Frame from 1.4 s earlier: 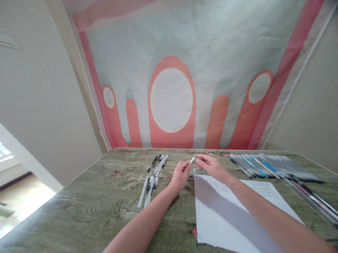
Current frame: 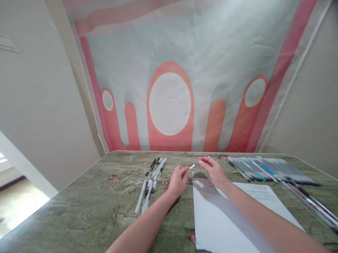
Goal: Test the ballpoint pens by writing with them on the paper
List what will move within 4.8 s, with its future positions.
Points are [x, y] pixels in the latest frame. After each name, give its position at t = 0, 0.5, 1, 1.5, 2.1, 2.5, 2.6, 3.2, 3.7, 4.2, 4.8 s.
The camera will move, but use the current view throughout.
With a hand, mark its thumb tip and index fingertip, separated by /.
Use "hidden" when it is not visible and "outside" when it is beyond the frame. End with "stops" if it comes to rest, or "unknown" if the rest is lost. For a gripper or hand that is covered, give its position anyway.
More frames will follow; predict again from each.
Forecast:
white pen with light blue end: [189, 169] [191, 170] [190, 170] [191, 170] [191, 170] [191, 169] [191, 168] [192, 169] [193, 169] [193, 169] [197, 172]
right hand: [201, 162]/[199, 159] [198, 166]/[196, 162] [197, 167]/[196, 163] [197, 166]/[197, 167] [197, 165]/[195, 164] [198, 166]/[196, 164] [198, 165]/[196, 164] [199, 165]/[195, 162] [198, 165]/[195, 164] [198, 165]/[194, 164] [198, 169]/[193, 164]

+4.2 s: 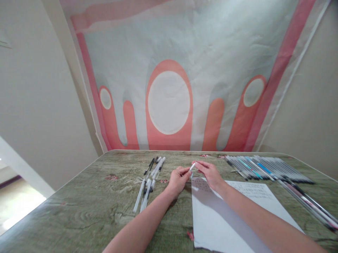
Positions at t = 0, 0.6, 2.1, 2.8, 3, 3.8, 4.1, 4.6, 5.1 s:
white pen with light blue end: [191, 168] [195, 171] [206, 176] [207, 176] [207, 176] [213, 174] [213, 173] [200, 188] [197, 188]
light blue pen cap: [192, 174] [192, 174] [192, 174] [192, 174] [192, 174] [189, 175] [185, 173] [179, 168] [180, 169]
left hand: [191, 173]/[194, 169] [191, 171]/[193, 171] [193, 188]/[188, 170] [193, 187]/[189, 172] [193, 188]/[189, 172] [189, 179]/[191, 176] [184, 175]/[187, 172] [179, 165]/[178, 164] [179, 165]/[178, 165]
right hand: [196, 164]/[193, 163] [196, 168]/[192, 163] [198, 177]/[202, 181] [198, 178]/[202, 181] [199, 177]/[202, 181] [203, 173]/[205, 178] [203, 171]/[203, 173] [196, 187]/[188, 178] [195, 189]/[186, 181]

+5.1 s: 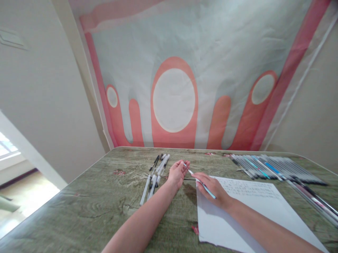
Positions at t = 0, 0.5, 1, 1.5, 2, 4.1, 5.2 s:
light blue pen cap: [185, 165] [189, 166] [194, 169] [193, 169] [191, 167] hidden hidden
left hand: [184, 162]/[183, 162] [189, 163]/[187, 163] [194, 164]/[192, 163] [192, 165]/[190, 164] [190, 163]/[188, 162] [198, 180]/[196, 171] [156, 171]/[156, 175]
right hand: [200, 185]/[191, 177] [200, 183]/[192, 175] [201, 184]/[192, 178] [199, 184]/[191, 178] [201, 177]/[200, 180] [246, 191]/[256, 196] [155, 202]/[148, 199]

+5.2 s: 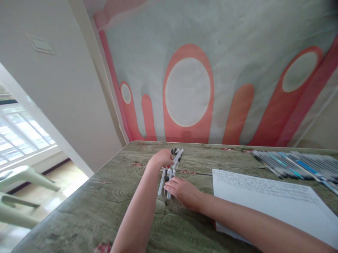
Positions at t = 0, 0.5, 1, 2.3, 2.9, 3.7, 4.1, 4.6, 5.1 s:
translucent white pen with black tip: [170, 184] [179, 186] [191, 188] [201, 182] [194, 180] [207, 173] [204, 159] [201, 161] [193, 156]
thin pen refill: hidden hidden hidden hidden hidden hidden [221, 161] [217, 157] [209, 160]
left hand: [172, 164]/[171, 167] [173, 166]/[174, 168] [182, 173]/[186, 172] [203, 179]/[196, 179] [196, 179]/[194, 177] [210, 171]/[209, 174] [206, 160]/[209, 161] [203, 164]/[205, 162] [193, 153]/[194, 152]
right hand: [172, 193]/[165, 189] [182, 196]/[174, 193] [195, 198]/[185, 194] [208, 174]/[199, 170] [211, 171]/[204, 168] [212, 163]/[212, 167] [232, 154]/[232, 157] [230, 154]/[232, 156] [214, 163]/[210, 161]

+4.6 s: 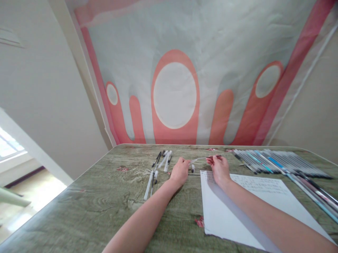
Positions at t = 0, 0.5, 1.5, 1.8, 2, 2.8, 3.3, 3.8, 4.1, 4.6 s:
translucent white pen with black tip: [187, 163] [180, 158] [180, 160] [185, 160] [191, 163] [187, 161] stops
thin pen refill: [202, 158] [195, 161] [194, 168] hidden hidden hidden hidden hidden hidden hidden
left hand: [189, 165]/[192, 163] [180, 155]/[180, 154] [178, 155]/[178, 157] [185, 156]/[185, 159] [191, 159]/[191, 162] [184, 158]/[185, 161] stops
right hand: [213, 155]/[215, 157] [198, 164]/[196, 163] [196, 169]/[193, 172] [196, 165]/[194, 166] [204, 158]/[198, 161] [195, 175]/[188, 172] [194, 175]/[194, 173] [194, 173]/[196, 174] [196, 172]/[196, 175] [199, 164]/[197, 162]

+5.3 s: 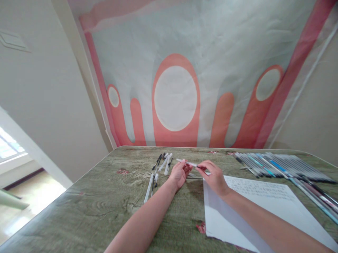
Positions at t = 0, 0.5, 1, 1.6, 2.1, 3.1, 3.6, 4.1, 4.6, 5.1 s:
left hand: [185, 160]/[186, 162] [185, 160]/[186, 162] [186, 160]/[187, 162] [184, 158]/[185, 160] [186, 159]/[186, 160] [187, 159]/[187, 159] [187, 159]/[188, 160] [187, 159]/[188, 160] [188, 159]/[188, 159] [191, 159]/[193, 159]
right hand: [200, 169]/[198, 168] [199, 169]/[198, 168] [199, 169]/[200, 170] [201, 167]/[201, 167] [201, 168]/[200, 167] [202, 166]/[202, 173] [203, 165]/[202, 173] [203, 165]/[203, 172] [203, 165]/[203, 173] [202, 165]/[200, 159]

